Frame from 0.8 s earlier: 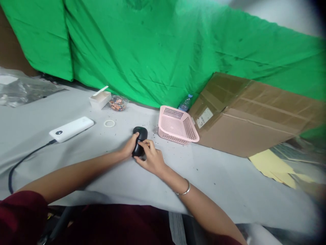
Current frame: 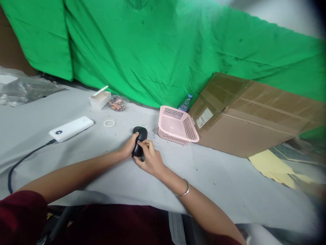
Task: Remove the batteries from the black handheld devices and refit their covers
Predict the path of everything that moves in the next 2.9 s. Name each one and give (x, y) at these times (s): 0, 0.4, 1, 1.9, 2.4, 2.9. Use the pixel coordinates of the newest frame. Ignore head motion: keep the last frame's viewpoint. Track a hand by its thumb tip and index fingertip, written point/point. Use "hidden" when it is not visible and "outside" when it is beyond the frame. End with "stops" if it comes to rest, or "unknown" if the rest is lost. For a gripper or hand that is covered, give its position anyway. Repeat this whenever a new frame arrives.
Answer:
black handheld barcode scanner: (139, 140) (139, 141) (138, 140) (154, 134) (206, 140) (229, 159)
left hand: (138, 132)/(143, 140) (139, 132)/(141, 141) (139, 132)/(144, 138) (154, 140)/(158, 134) (156, 117)/(154, 110) (143, 116)/(144, 115)
right hand: (136, 158)/(138, 144) (135, 159)/(138, 144) (136, 157)/(139, 141) (148, 148)/(166, 129) (192, 144)/(212, 141) (218, 156)/(244, 163)

